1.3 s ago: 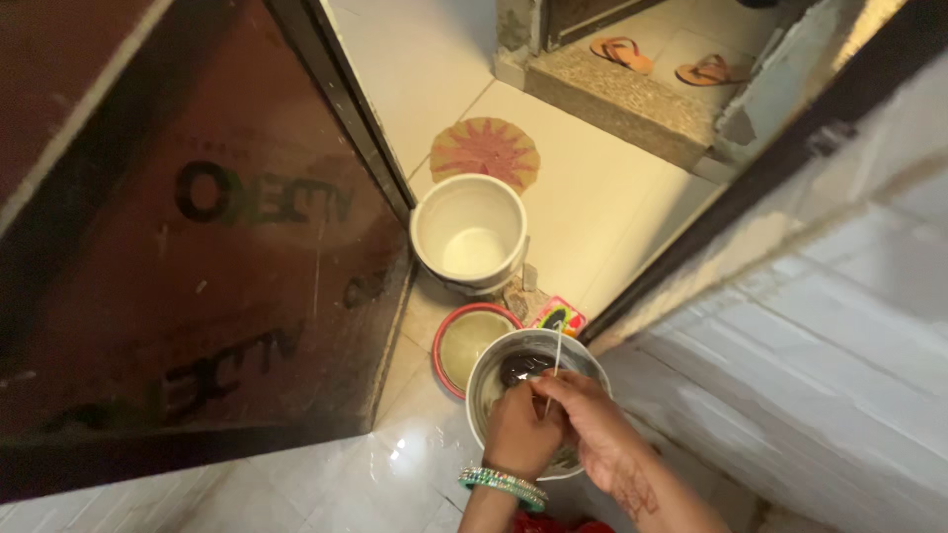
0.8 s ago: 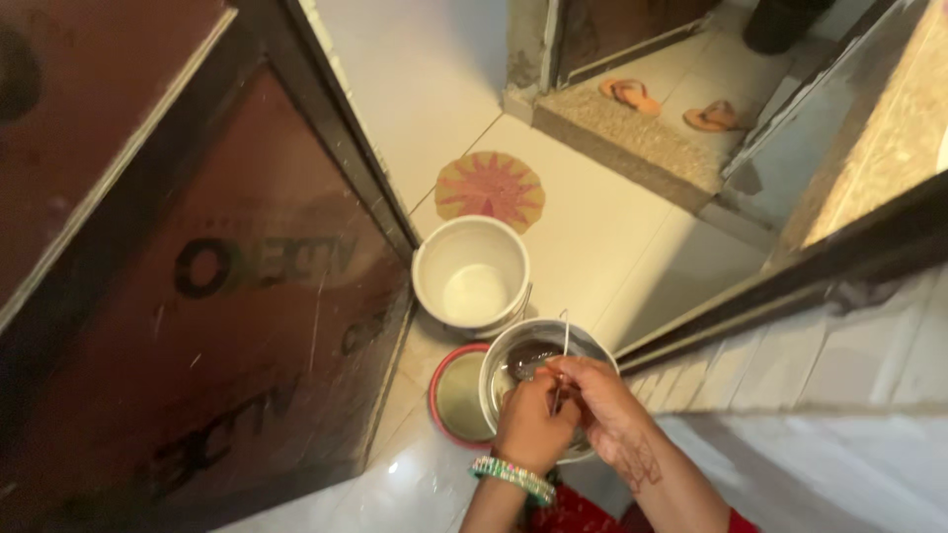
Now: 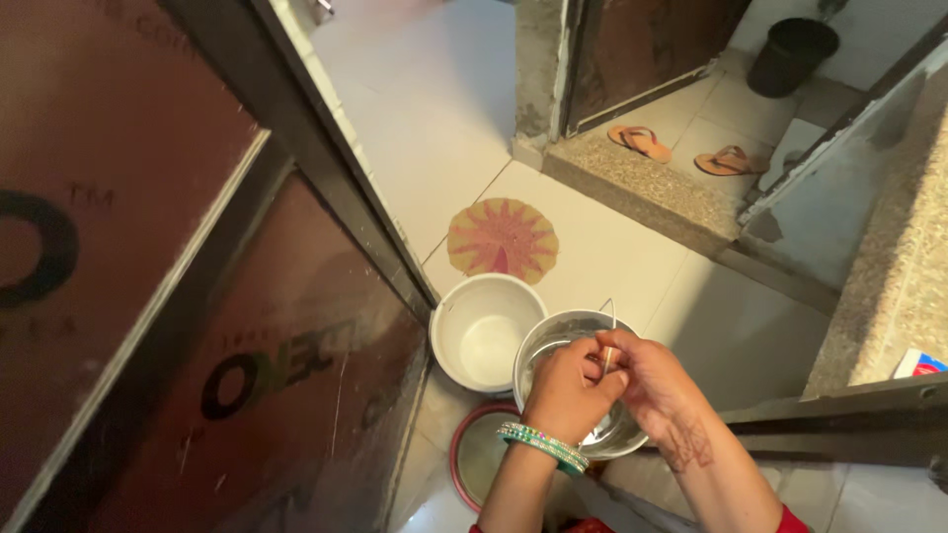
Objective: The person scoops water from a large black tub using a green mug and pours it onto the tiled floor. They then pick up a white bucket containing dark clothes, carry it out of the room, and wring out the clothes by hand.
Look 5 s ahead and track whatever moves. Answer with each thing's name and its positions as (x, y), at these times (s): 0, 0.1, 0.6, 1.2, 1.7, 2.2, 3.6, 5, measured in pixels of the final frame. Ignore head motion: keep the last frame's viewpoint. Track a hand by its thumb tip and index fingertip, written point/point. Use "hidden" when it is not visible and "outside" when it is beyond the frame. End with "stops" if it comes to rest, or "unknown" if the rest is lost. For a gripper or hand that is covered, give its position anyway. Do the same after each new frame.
white bucket with wire handle: (582, 383) (581, 362) (583, 236) (574, 50) outside outside outside (441, 95)
dark wet cloth: hidden hidden hidden (580, 53) outside outside outside (434, 82)
left hand: (621, 376)/(609, 361) (621, 351)/(608, 336) (615, 200)/(602, 177) (576, 22)/(575, 24) outside outside outside (439, 91)/(440, 94)
right hand: (603, 330)/(595, 342) (606, 312)/(598, 323) (611, 152)/(602, 171) (574, 20)/(557, 38) outside outside outside (438, 78)/(434, 88)

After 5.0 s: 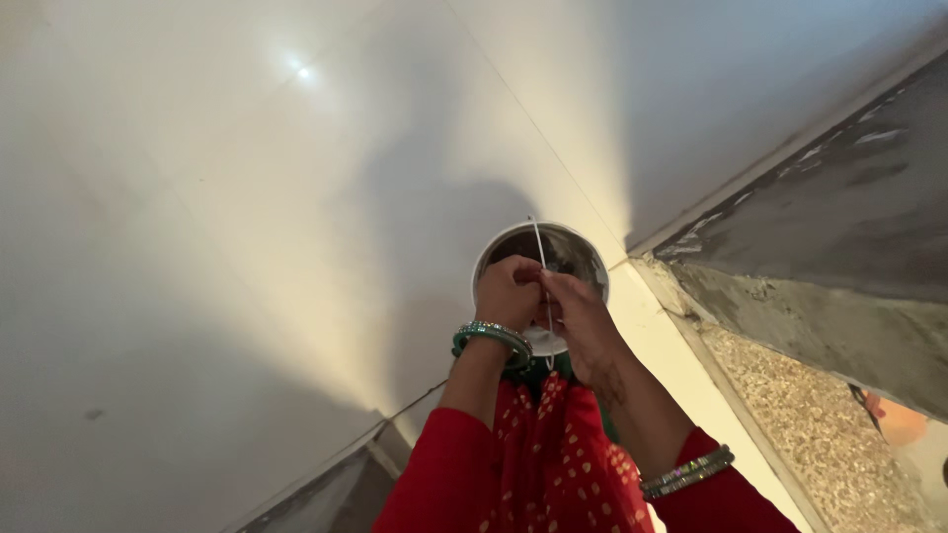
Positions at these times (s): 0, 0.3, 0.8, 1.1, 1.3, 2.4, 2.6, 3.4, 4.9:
white bucket with wire handle: (541, 287) (565, 264) (569, 252) stops
dark wet cloth: (536, 252) (555, 243) (566, 245) (563, 242) (555, 242) (551, 262) (549, 260) (563, 265) (594, 270)
left hand: (538, 284)/(540, 270) (566, 260)/(552, 252) (557, 255)/(546, 244) (551, 247)/(538, 239) (547, 254)/(534, 240) (530, 231)/(548, 239) (536, 230)/(562, 233) (554, 261)/(556, 269) (565, 242)/(584, 233)
right hand: (549, 276)/(530, 282) (570, 254)/(559, 259) (638, 262)/(653, 234) (565, 257)/(578, 234) (555, 246)/(567, 234) (547, 252)/(548, 240) (540, 256)/(545, 234) (562, 237)/(560, 249) (592, 220)/(597, 237)

